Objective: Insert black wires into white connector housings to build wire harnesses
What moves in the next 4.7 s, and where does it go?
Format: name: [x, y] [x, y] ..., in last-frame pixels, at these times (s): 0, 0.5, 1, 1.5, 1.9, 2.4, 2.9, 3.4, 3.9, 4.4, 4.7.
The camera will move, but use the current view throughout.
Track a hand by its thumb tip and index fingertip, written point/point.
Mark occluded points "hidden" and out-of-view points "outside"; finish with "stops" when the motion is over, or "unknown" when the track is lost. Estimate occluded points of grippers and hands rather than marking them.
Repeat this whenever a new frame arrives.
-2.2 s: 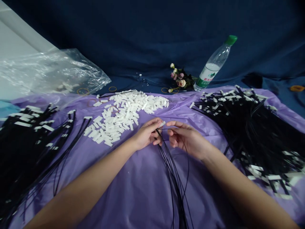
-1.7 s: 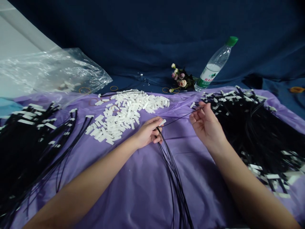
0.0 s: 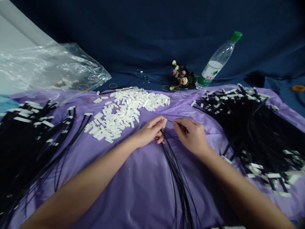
left hand: [168, 121]/[163, 127] [168, 121]/[165, 126] [168, 122]/[166, 127] [164, 117]/[162, 123] [163, 116]/[162, 122] [164, 118]/[162, 123] [164, 118]/[162, 124] [165, 118]/[163, 124] [167, 119]/[164, 125] stops
right hand: [176, 125]/[173, 125] [176, 126]/[173, 127] [175, 126]/[172, 127] [176, 126]/[174, 120] [166, 135]/[164, 139] [169, 129]/[169, 130] [216, 99]/[210, 104] [183, 121]/[182, 122] [177, 125]/[176, 126] [177, 124]/[176, 128] [176, 125]/[174, 128]

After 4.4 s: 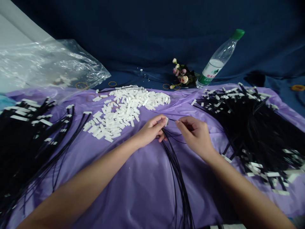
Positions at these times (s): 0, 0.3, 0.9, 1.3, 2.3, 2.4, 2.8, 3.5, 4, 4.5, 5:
white connector housing: [166, 122] [166, 121] [166, 122] [165, 121] [167, 123] [167, 123] [164, 120] [161, 116] [163, 118] [162, 117] [163, 120]
left hand: [169, 120]/[167, 125] [169, 120]/[166, 125] [168, 120]/[166, 125] [166, 118]/[166, 124] [169, 120]/[166, 126] [169, 120]/[166, 126] [166, 117]/[163, 123] [162, 113]/[162, 120] [163, 115]/[163, 121] [163, 114]/[161, 121] [165, 116]/[163, 123]
right hand: [177, 123]/[177, 127] [177, 124]/[175, 127] [175, 124]/[175, 120] [177, 123]/[175, 122] [174, 124]/[173, 122] [174, 124]/[172, 122] [178, 123]/[176, 118] [168, 135]/[164, 137] [173, 129]/[172, 129] [234, 98]/[223, 98] [181, 126]/[178, 125]

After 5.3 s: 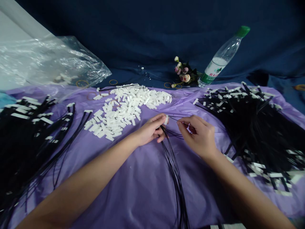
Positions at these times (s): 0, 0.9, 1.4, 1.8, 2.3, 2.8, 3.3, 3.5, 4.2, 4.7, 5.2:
right hand: [182, 124]/[179, 124] [180, 125]/[179, 124] [180, 126]/[178, 125] [181, 124]/[180, 124] [179, 124]/[177, 123] [177, 125]/[176, 124] [176, 133]/[173, 131] [169, 136]/[168, 135] [176, 124]/[173, 125] [231, 101]/[223, 102] [181, 126]/[180, 125]

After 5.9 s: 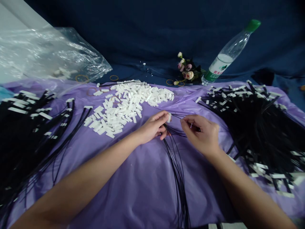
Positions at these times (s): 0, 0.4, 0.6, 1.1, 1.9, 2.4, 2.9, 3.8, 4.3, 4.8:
white connector housing: [169, 118] [169, 118] [169, 118] [171, 120] [162, 111] [163, 112] [164, 113] [169, 118] [171, 118] [173, 119]
bundle of black wires: [176, 163] [176, 163] [176, 163] [176, 164] [177, 160] [176, 154] [176, 156] [179, 160] stops
left hand: [171, 115]/[168, 121] [171, 116]/[169, 121] [171, 116]/[168, 121] [173, 118]/[170, 123] [163, 107]/[163, 114] [163, 108]/[163, 115] [166, 110]/[164, 116] [171, 116]/[168, 121] [174, 116]/[170, 121] [176, 117]/[171, 122]
right hand: [184, 122]/[183, 121] [185, 122]/[183, 121] [185, 122]/[183, 122] [181, 124]/[178, 121] [177, 137]/[173, 138] [203, 114]/[205, 112] [260, 102]/[248, 101] [183, 122]/[179, 120] [185, 122]/[180, 122] [186, 121]/[180, 121]

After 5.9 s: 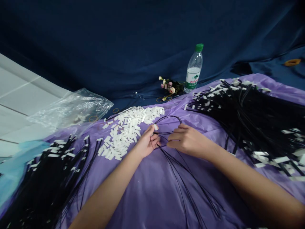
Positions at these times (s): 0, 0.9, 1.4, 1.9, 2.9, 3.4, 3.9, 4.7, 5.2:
white connector housing: [155, 127] [160, 130] [161, 130] [163, 132] [163, 133] [158, 129] [154, 127] [157, 131] [156, 129]
bundle of black wires: [174, 162] [174, 168] [175, 168] [175, 169] [175, 168] [176, 164] [183, 162] [184, 165] [177, 165]
left hand: [156, 125]/[157, 129] [160, 128]/[160, 132] [162, 129]/[161, 133] [163, 130]/[163, 134] [163, 131]/[163, 136] [158, 126]/[159, 131] [153, 125]/[155, 128] [158, 128]/[157, 134] [156, 126]/[155, 131]
right hand: [170, 144]/[171, 146] [174, 129]/[172, 130] [172, 130]/[170, 131] [172, 129]/[170, 130] [172, 129]/[169, 132] [171, 133]/[169, 131] [164, 142]/[161, 144] [161, 144]/[164, 149] [166, 140]/[167, 140]

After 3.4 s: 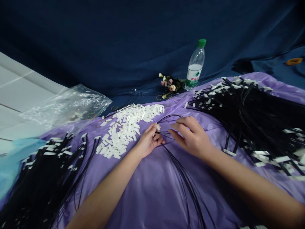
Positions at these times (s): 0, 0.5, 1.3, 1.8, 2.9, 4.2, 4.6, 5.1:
bundle of black wires: [176, 163] [183, 162] [184, 164] [177, 164] [176, 165] [176, 167] [176, 167] [175, 165]
left hand: [157, 125]/[158, 129] [153, 123]/[155, 127] [157, 126]/[157, 132] [156, 124]/[155, 129] [158, 125]/[157, 131] [163, 129]/[160, 135] [162, 129]/[161, 134] [160, 126]/[158, 132]
right hand: [172, 132]/[169, 129] [163, 141]/[160, 143] [161, 143]/[164, 148] [166, 138]/[167, 139] [173, 131]/[171, 132] [166, 134]/[167, 137] [165, 135]/[165, 137] [170, 132]/[167, 128]

